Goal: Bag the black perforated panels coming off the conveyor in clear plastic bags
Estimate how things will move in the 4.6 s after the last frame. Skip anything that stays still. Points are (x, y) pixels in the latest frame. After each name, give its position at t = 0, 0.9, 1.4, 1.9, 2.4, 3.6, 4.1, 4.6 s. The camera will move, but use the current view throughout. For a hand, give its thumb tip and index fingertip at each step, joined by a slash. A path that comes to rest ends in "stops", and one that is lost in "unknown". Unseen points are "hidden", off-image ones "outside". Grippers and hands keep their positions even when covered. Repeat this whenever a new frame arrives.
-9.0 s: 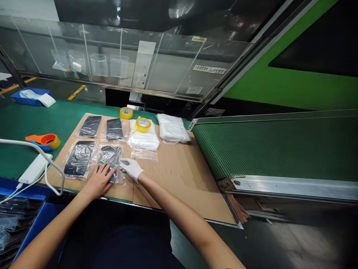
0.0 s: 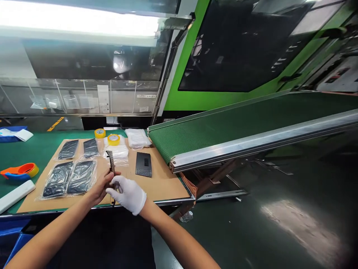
black perforated panel: (112, 173) (104, 190) (108, 190) (111, 184) (116, 186) (117, 177) (122, 175) (127, 170)
left hand: (112, 171)/(117, 169) (110, 175)/(119, 195) (115, 175)/(122, 197) unknown
right hand: (110, 187)/(113, 182) (116, 194)/(106, 169) (121, 189)/(110, 172) (121, 190)/(113, 167) (126, 194)/(119, 170) (128, 190)/(124, 166) (128, 193)/(127, 163) (124, 173)/(125, 164)

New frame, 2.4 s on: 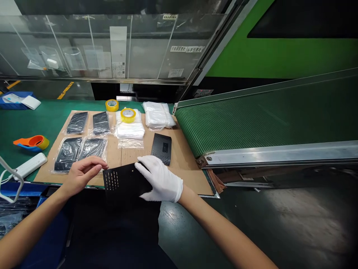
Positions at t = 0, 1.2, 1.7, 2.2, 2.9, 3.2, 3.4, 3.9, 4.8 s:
black perforated panel: (128, 184) (130, 187) (136, 173) (142, 158) (145, 170) (147, 176) (152, 177) (155, 183) (155, 191)
clear plastic bag: (130, 143) (130, 143) (130, 143) (130, 143) (133, 143) (132, 149) (131, 149) (130, 151) (133, 154)
left hand: (102, 165)/(106, 166) (97, 167)/(102, 172) (100, 149)/(104, 153) (121, 143)/(121, 142) (131, 146)/(131, 150) (128, 163)/(134, 159) (130, 163)/(132, 161) (133, 170)/(134, 168) (139, 170)/(134, 171)
right hand: (139, 194)/(133, 165) (143, 199)/(141, 171) (141, 196)/(144, 158) (137, 163)/(139, 149) (148, 186)/(151, 163) (151, 193)/(155, 169) (155, 196)/(158, 172) (159, 203)/(160, 177) (161, 213)/(159, 184)

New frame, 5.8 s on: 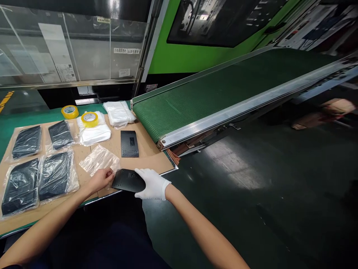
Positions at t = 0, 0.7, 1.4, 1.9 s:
black perforated panel: (128, 181) (122, 177) (115, 172) (104, 156)
left hand: (115, 174)/(113, 179) (113, 167)/(107, 176) (107, 175)/(117, 167) (100, 162)/(104, 161)
right hand: (136, 197)/(134, 172) (125, 194)/(128, 172) (114, 186)/(119, 167) (113, 170)/(113, 155)

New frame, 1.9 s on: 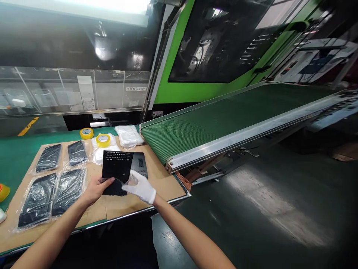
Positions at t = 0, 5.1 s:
black perforated panel: (116, 173) (101, 175)
left hand: (113, 178)/(115, 178) (90, 176)/(113, 163)
right hand: (124, 187)/(124, 172) (114, 171)/(119, 158)

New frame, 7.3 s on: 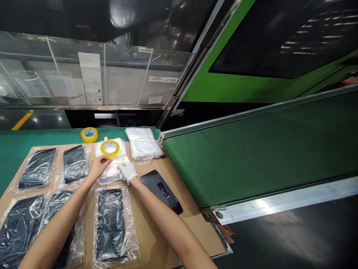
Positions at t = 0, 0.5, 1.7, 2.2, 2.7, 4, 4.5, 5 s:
black perforated panel: (161, 191) (161, 191) hidden hidden (118, 165) (121, 152) (69, 145) (126, 174)
clear plastic bag: (112, 171) (116, 170) (111, 174) (106, 174) (109, 174) hidden (104, 181) (122, 219)
left hand: (112, 160)/(110, 162) (110, 169)/(113, 166) (104, 167)/(106, 165) (97, 169)/(105, 163) (104, 166)/(111, 160) (101, 163)/(106, 159) (71, 191)/(78, 183) (95, 263)/(106, 213)

